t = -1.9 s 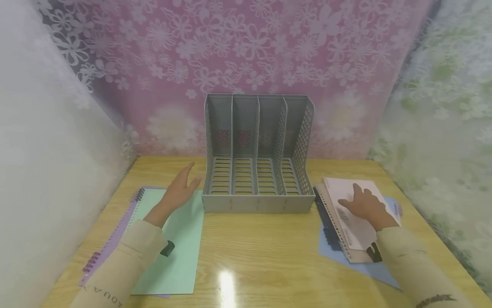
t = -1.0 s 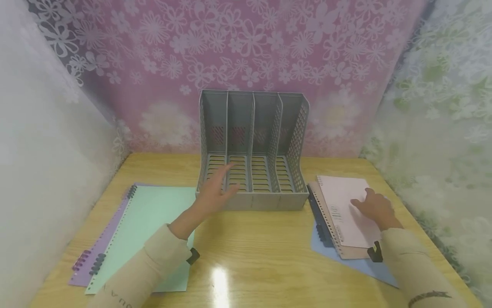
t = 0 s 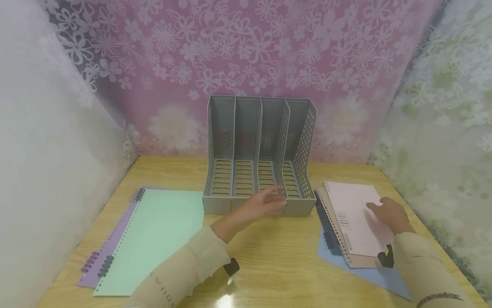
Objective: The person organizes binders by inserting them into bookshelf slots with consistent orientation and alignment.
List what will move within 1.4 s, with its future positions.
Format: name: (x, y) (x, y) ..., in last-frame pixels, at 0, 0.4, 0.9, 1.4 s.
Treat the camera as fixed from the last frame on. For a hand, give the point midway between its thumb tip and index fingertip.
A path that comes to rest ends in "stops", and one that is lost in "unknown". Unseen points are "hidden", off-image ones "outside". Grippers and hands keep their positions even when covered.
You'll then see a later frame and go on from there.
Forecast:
left hand: (290, 194) (298, 201) (316, 209) (327, 215)

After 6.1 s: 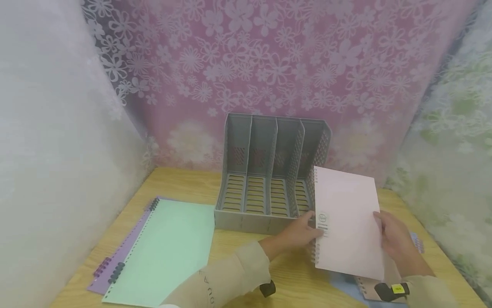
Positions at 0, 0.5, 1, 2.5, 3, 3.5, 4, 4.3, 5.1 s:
pale pink ring notebook with printed label: (347, 222) (330, 217) (312, 218) (278, 209) (270, 209) (264, 206) (259, 201) (254, 199) (235, 183)
left hand: (327, 223) (307, 218) (292, 217) (260, 212) (252, 211) (247, 209) (241, 206) (238, 203) (223, 194)

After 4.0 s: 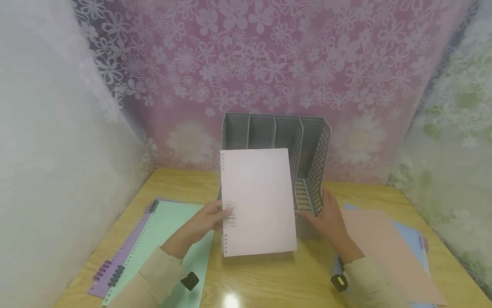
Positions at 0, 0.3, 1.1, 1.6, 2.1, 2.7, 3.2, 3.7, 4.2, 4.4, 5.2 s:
pale pink ring notebook with printed label: (258, 201) (253, 199) (234, 183) (223, 174) (206, 162) (207, 155) (219, 153) (230, 154) (237, 156) (239, 154) (244, 161)
left hand: (240, 206) (237, 204) (221, 194) (212, 190) (201, 182) (208, 177) (220, 175) (232, 173) (238, 175) (241, 177) (246, 178)

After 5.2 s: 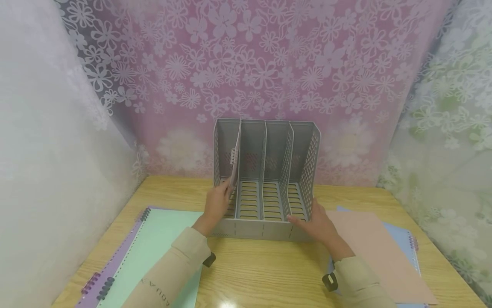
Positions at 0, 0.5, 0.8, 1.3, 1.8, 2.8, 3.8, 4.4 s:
left hand: (239, 183) (240, 186) (240, 187) (239, 186) (237, 184) (234, 179) (277, 202) (308, 233)

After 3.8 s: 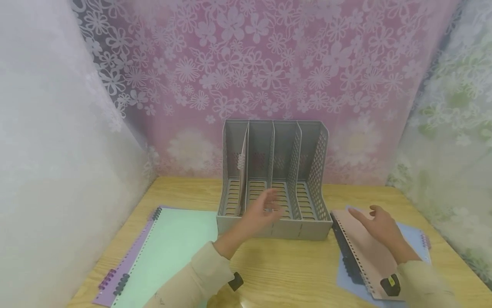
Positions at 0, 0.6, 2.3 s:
left hand: (286, 200) (318, 231) (348, 239)
right hand: (367, 207) (377, 211) (387, 228)

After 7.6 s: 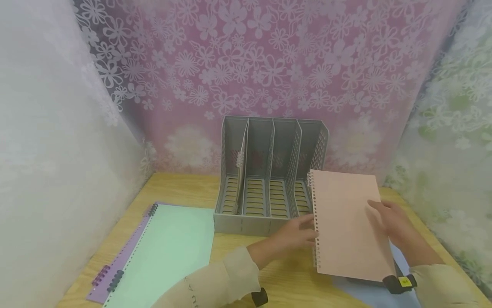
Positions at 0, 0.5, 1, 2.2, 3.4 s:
peach ring notebook: (351, 224) (332, 222) (311, 217) (286, 214) (276, 215)
left hand: (322, 224) (301, 219) (286, 219) (265, 215) (256, 215)

